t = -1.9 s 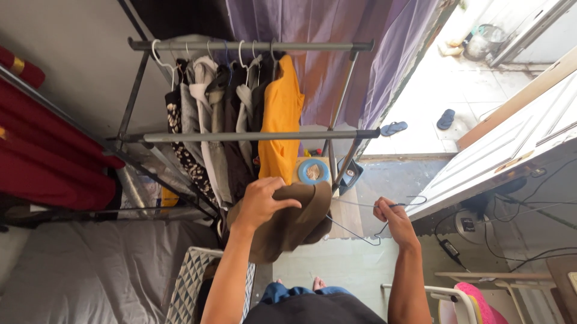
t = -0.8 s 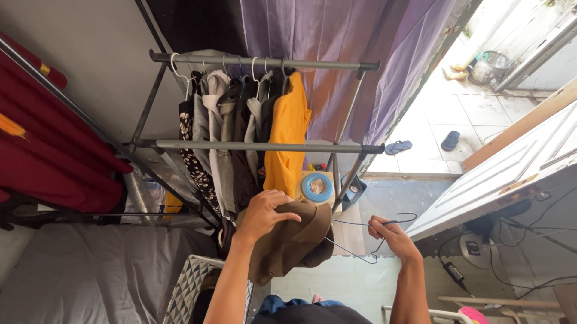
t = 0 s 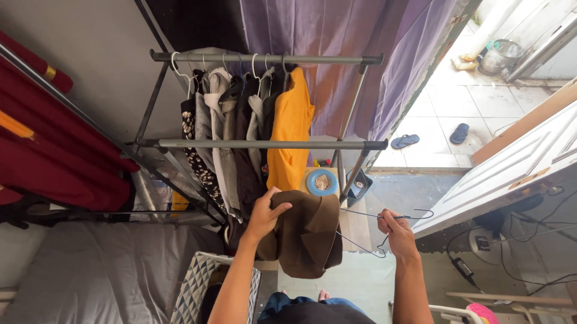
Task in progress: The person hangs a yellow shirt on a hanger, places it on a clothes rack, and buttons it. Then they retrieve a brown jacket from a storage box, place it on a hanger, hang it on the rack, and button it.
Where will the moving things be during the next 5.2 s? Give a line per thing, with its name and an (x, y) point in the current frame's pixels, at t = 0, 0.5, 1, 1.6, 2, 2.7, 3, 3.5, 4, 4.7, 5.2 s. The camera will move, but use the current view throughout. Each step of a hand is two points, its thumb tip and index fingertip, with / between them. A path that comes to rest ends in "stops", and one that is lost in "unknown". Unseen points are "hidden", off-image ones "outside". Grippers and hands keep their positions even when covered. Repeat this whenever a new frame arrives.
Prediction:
brown jacket: (304, 231) (293, 222) (298, 224) (298, 228) (302, 230) (303, 237) (301, 236) (286, 230) (259, 225) (271, 221) (272, 224)
blue wire hanger: (374, 229) (365, 230) (362, 225) (365, 229) (360, 221) (357, 215) (349, 211) (327, 194) (299, 184) (304, 179) (309, 188)
left hand: (293, 204)/(286, 202) (297, 197)/(286, 195) (286, 193)/(278, 193) (304, 200)/(295, 198) (303, 203)/(287, 202) (304, 214)/(288, 209) (303, 224)/(284, 216) (277, 216)/(257, 215) (242, 204)/(222, 214) (256, 200)/(238, 208) (257, 204)/(239, 210)
right hand: (388, 210)/(386, 228) (367, 212)/(370, 228) (371, 204)/(371, 220) (362, 215)/(365, 230) (357, 205)/(357, 222) (349, 204)/(349, 220) (344, 199)/(345, 215) (340, 183)/(331, 180) (351, 187)/(337, 192) (300, 201)/(300, 188) (306, 207)/(311, 204)

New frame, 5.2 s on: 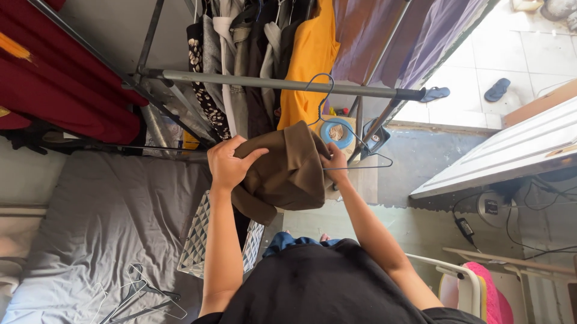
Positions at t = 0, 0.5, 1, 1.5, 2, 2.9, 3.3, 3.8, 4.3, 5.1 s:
brown jacket: (281, 169) (281, 169) (281, 169) (280, 161) (281, 157) (290, 151) (290, 141) (298, 142) (308, 150) (353, 154)
blue wire hanger: (325, 135) (314, 143) (307, 141) (286, 123) (282, 119) (285, 107) (294, 103) (297, 110) (318, 121) (388, 115)
left hand: (267, 148)/(247, 152) (256, 155)/(235, 157) (251, 158)/(230, 157) (236, 150)/(214, 155) (238, 149)/(218, 154) (256, 147)/(239, 152) (263, 143)/(248, 156) (256, 152)/(245, 164) (269, 154)/(254, 163) (304, 139)/(289, 130)
right hand: (317, 155)/(324, 152) (339, 136)/(345, 136) (345, 138)/(348, 132) (338, 128)/(344, 124) (336, 125)/(345, 124) (322, 130)/(330, 129) (303, 141)/(313, 140) (330, 136)/(336, 139) (346, 129)/(351, 129) (420, 130)/(413, 138)

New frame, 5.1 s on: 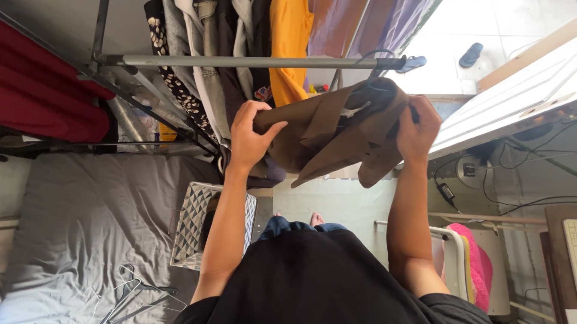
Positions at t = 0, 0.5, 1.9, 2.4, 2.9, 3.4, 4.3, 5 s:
brown jacket: (338, 131) (339, 130) (314, 131) (314, 131) (314, 131) (319, 137) (325, 147) (332, 157)
blue wire hanger: (371, 86) (359, 81) (333, 83) stops
left hand: (287, 120)/(270, 112) (295, 109)/(280, 102) (270, 125)/(271, 127) (260, 171)/(259, 178) (261, 189)/(261, 195) (272, 196)/(272, 200) (318, 167)/(315, 157) (308, 160)/(307, 164)
right hand: (404, 100)/(397, 108) (395, 102)/(392, 98) (338, 151)/(348, 137) (317, 198)/(318, 197) (297, 172)/(301, 164) (306, 170)/(320, 161) (333, 190)/(336, 191) (327, 196)/(327, 194)

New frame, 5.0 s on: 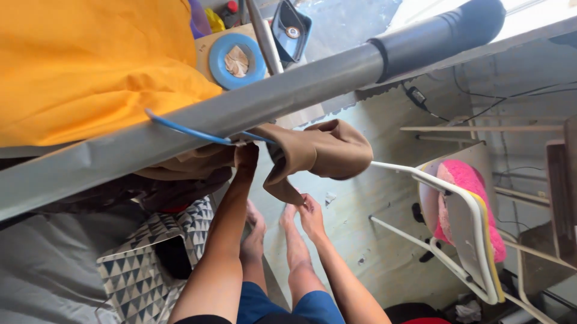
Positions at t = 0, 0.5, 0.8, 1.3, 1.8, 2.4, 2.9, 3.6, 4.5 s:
brown jacket: (284, 157) (258, 171) (240, 173) (240, 204) (235, 228) (233, 240) (231, 239) (237, 283) (234, 280)
left hand: (251, 145)/(252, 151) (271, 199)/(271, 196) (266, 212)/(261, 206) (273, 235)/(271, 229) (264, 221)/(258, 211) (247, 236)/(239, 231) (223, 229)/(219, 221) (263, 263)/(258, 254) (267, 260)/(264, 250)
right hand: (295, 203)/(294, 200) (277, 204)/(281, 208) (265, 210)/(277, 217) (279, 208)/(277, 209) (261, 237)/(272, 244) (255, 221)/(259, 223) (259, 236)/(268, 228) (271, 245)/(273, 238) (264, 260)/(269, 248)

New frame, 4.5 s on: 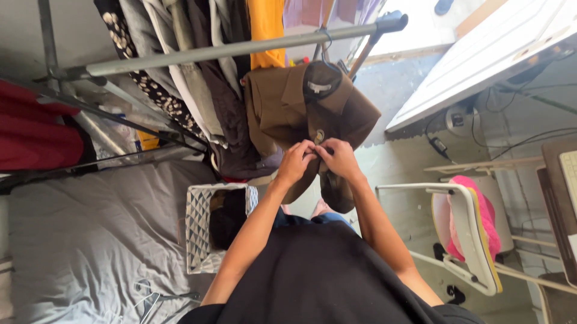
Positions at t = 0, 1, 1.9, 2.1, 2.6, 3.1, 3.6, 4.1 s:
left hand: (315, 156)/(315, 147) (318, 160)/(322, 147) (321, 164)/(321, 154) (322, 163)/(321, 156) (319, 160)/(319, 157) (321, 160)/(322, 158) (317, 161)/(323, 154) (314, 160)/(321, 159)
right hand: (316, 147)/(318, 148) (319, 151)/(319, 152) (323, 160)/(323, 158) (324, 161)/(324, 159) (324, 157)/(324, 157) (325, 155)/(324, 156) (321, 154)/(321, 156) (320, 154)/(319, 156)

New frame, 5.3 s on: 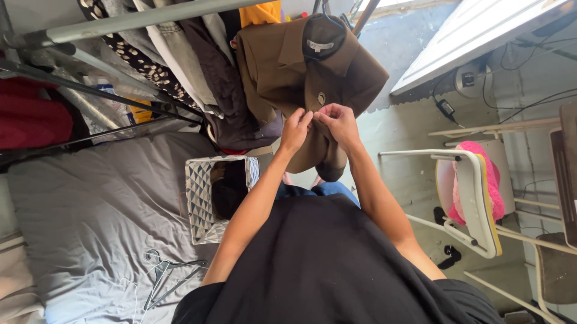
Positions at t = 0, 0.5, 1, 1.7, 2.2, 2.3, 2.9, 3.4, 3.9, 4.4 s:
brown jacket: (311, 83) (312, 81) (313, 85) (312, 86) (309, 89) (311, 89) (306, 94) (309, 97) (309, 98) (306, 93)
left hand: (311, 113)/(311, 122) (306, 99)/(306, 109) (305, 97)/(304, 102) (299, 137)/(299, 136) (285, 153)/(289, 137) (282, 155)/(287, 138) (280, 177)/(283, 159) (276, 158)/(271, 158) (291, 136)/(284, 130) (287, 135)/(280, 128)
right hand: (314, 116)/(318, 114) (321, 138)/(329, 128) (343, 114)/(344, 113) (356, 100)/(356, 101) (342, 137)/(347, 130) (339, 155)/(343, 147) (304, 133)/(308, 132) (313, 133)/(315, 133) (317, 147)/(323, 149) (313, 139)/(315, 135)

